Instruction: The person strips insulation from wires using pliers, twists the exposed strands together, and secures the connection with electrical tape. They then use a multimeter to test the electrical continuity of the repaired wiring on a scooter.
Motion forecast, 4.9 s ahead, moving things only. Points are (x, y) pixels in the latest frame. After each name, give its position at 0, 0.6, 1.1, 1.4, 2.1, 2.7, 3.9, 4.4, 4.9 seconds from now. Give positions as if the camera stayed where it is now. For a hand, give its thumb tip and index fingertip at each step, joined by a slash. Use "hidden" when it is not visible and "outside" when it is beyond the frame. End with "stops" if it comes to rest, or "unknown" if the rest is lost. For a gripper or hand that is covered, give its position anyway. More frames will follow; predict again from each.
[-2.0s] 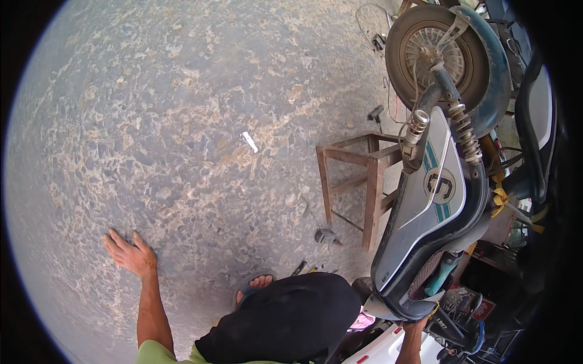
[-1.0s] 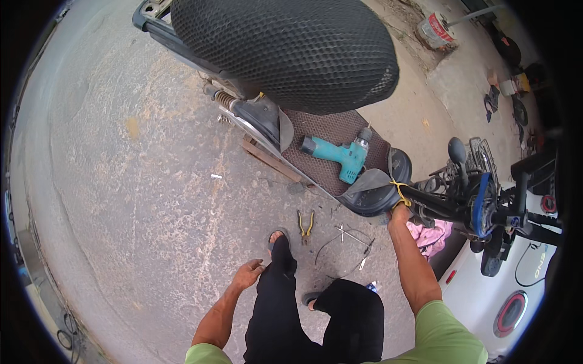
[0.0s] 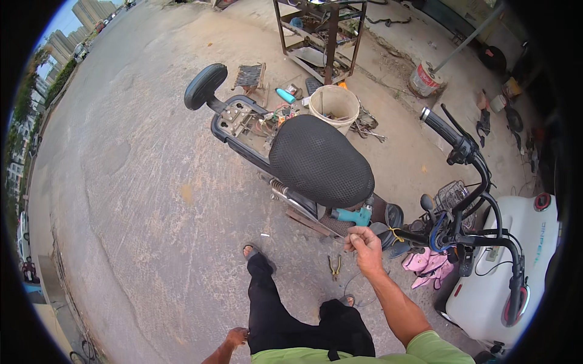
black mesh scooter seat: (321, 161) (330, 163) (327, 167) (322, 164) (323, 164) (323, 163) (328, 194) (330, 180) (327, 176)
left hand: (247, 333)/(249, 333) (174, 258)/(178, 261) (169, 205)/(172, 211) (161, 180)/(163, 187) (185, 108)/(185, 113) (246, 92)/(248, 97) (285, 14)/(295, 16) (287, 2)/(299, 4) (277, 12)/(288, 13)
right hand: (353, 235)/(350, 232) (337, 133)/(340, 134) (344, 140)/(347, 145) (342, 141)/(343, 147) (338, 144)/(341, 152) (339, 140)/(339, 149) (348, 178)/(344, 186) (351, 166)/(349, 175) (347, 162)/(346, 173)

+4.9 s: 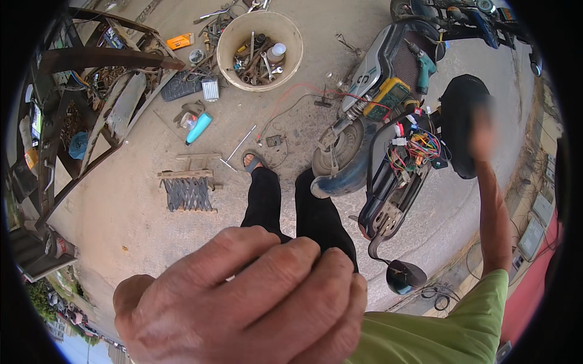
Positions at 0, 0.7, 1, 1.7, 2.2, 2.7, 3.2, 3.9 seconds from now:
bundle of colored wires with connectors: (415, 147) (415, 147) (415, 147) (415, 147) (424, 146) (425, 157) (425, 175) (431, 170)
left hand: (319, 322)/(355, 291) (289, 165)/(288, 161) (300, 140)/(300, 140) (399, 138)/(390, 114) (422, 158)/(427, 132) (424, 165)/(429, 150) (420, 207)/(437, 190) (429, 172)/(431, 163)
right hand: (475, 111)/(474, 112) (479, 118)/(477, 121) (476, 118)/(474, 121) (472, 116)/(471, 120) (471, 113)/(469, 114) (463, 116)/(462, 118) stops

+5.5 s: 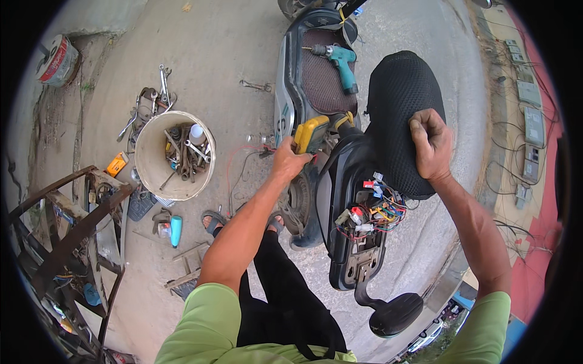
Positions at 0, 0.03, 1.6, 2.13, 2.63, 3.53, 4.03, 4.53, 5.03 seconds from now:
yellow and green multimeter with leads: (311, 136) (309, 136) (297, 358) (309, 351) (362, 336) (497, 247) (529, 171) (511, 85) (461, 18)
small wooden folding stool with woven straps: (186, 280) (186, 280) (186, 280) (186, 280) (193, 291) (346, 322) (401, 264) (425, 192) (408, 137)
left hand: (310, 155)/(299, 146) (307, 154)/(297, 145) (302, 358)/(280, 333) (218, 295)/(221, 293) (205, 295)/(207, 294) (330, 330)/(322, 331) (374, 279)/(368, 279) (405, 216)/(393, 224) (422, 135)/(416, 138)
right hand: (416, 122)/(415, 126) (415, 123)/(415, 127) (318, 357)/(301, 335) outside/(310, 353) (371, 351)/(362, 338) (500, 249)/(487, 251) (530, 176)/(524, 175) (516, 93)/(501, 86) (476, 21)/(454, 20)

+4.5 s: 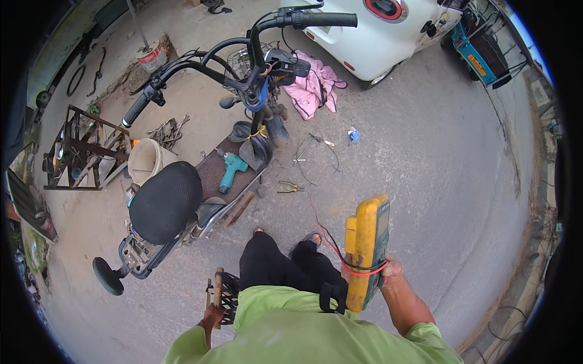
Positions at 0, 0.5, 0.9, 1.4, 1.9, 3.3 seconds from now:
yellow and green multimeter with leads: (368, 253) (368, 145) (325, 127) (302, 153) (306, 164) (210, 182)
small wooden folding stool with woven straps: (225, 296) (289, 267) (337, 200) (322, 191) stops
left hand: (225, 311)/(215, 308) (313, 278)/(309, 278) (316, 223)/(315, 226) (276, 203)/(275, 207) (264, 229)/(264, 231) (201, 178)/(203, 178)
right hand: (382, 272)/(351, 249) (383, 146)/(361, 150) (331, 123)/(323, 129) (310, 149)/(302, 154) (311, 166)/(309, 165) (286, 123)/(284, 120)

